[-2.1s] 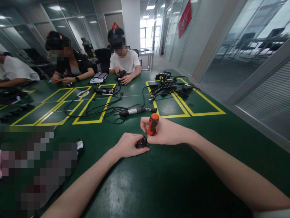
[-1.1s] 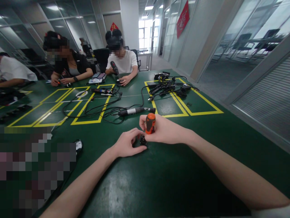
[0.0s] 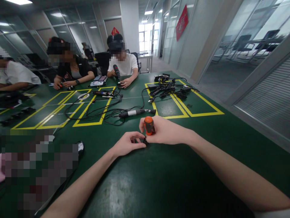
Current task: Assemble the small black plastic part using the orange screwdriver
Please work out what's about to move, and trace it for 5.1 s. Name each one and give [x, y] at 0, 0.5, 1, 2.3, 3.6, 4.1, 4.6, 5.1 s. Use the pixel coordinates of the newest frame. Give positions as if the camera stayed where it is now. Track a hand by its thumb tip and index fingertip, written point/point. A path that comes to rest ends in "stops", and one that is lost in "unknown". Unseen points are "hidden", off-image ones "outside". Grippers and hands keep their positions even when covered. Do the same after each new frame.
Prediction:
orange and black screwdriver: [150, 127] [149, 125] [148, 124] [154, 126] [149, 123] [153, 123] [154, 123] [155, 125]

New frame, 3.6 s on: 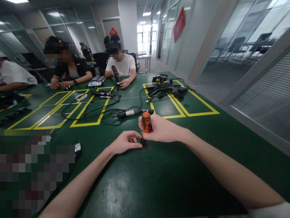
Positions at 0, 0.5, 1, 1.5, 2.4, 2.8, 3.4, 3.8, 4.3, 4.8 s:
orange and black screwdriver: [147, 123] [150, 123] [151, 123] [152, 125] [151, 125] [152, 125] [147, 126] stops

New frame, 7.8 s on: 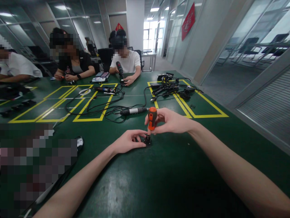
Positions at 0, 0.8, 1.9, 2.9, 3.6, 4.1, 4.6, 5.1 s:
small black plastic part: [146, 140] [149, 140] [149, 137] [152, 137] [151, 136] [151, 136] [152, 137] [155, 141]
left hand: [147, 146]/[149, 136] [144, 137]/[147, 132] [159, 111]/[158, 111] [162, 117]/[154, 116] [152, 121]/[154, 121] [160, 121]/[158, 117] [164, 122]/[170, 116] [163, 122]/[179, 116]
right hand: [151, 137]/[147, 127] [149, 135]/[142, 126] [148, 143]/[142, 126] [148, 141]/[149, 137] [148, 141]/[149, 137] [149, 143]/[151, 138] [150, 144]/[153, 138] [150, 144]/[156, 140]

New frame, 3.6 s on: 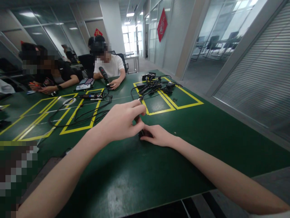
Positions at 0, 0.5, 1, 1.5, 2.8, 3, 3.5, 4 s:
left hand: [139, 118]/[141, 118] [146, 117]/[144, 114] [149, 117]/[154, 111] [148, 117]/[161, 110] [155, 102]/[142, 115] [148, 96]/[147, 117] [156, 112]/[143, 109] [156, 111]/[142, 112]
right hand: [140, 139]/[142, 134] [142, 140]/[143, 135] [143, 141]/[146, 135] [143, 141]/[149, 136] [144, 140]/[148, 138] stops

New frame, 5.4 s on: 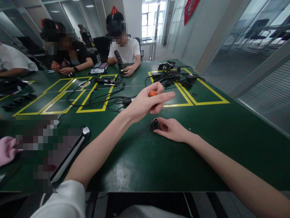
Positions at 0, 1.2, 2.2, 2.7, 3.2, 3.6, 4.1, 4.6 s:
orange and black screwdriver: [154, 104] [156, 105] [159, 106] [157, 104] [159, 106] [158, 104] stops
left hand: [180, 94]/[160, 97] [182, 98]/[165, 100] [176, 91]/[174, 106] [179, 94]/[165, 96] [177, 92]/[168, 100] [174, 86]/[170, 102] [178, 92]/[167, 95] [181, 96]/[165, 99]

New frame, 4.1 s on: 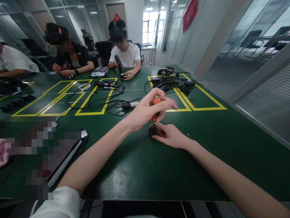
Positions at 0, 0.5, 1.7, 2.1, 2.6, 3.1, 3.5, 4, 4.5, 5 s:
orange and black screwdriver: [156, 111] [156, 110] [155, 113] [160, 114] [147, 112] [155, 115] stops
left hand: [177, 100]/[165, 101] [179, 103]/[164, 105] [181, 113]/[163, 109] [177, 116]/[167, 112] [152, 114]/[158, 111] [159, 112]/[167, 111] [159, 111]/[172, 107] [162, 113]/[173, 106] [160, 113]/[172, 109] [160, 113]/[172, 109]

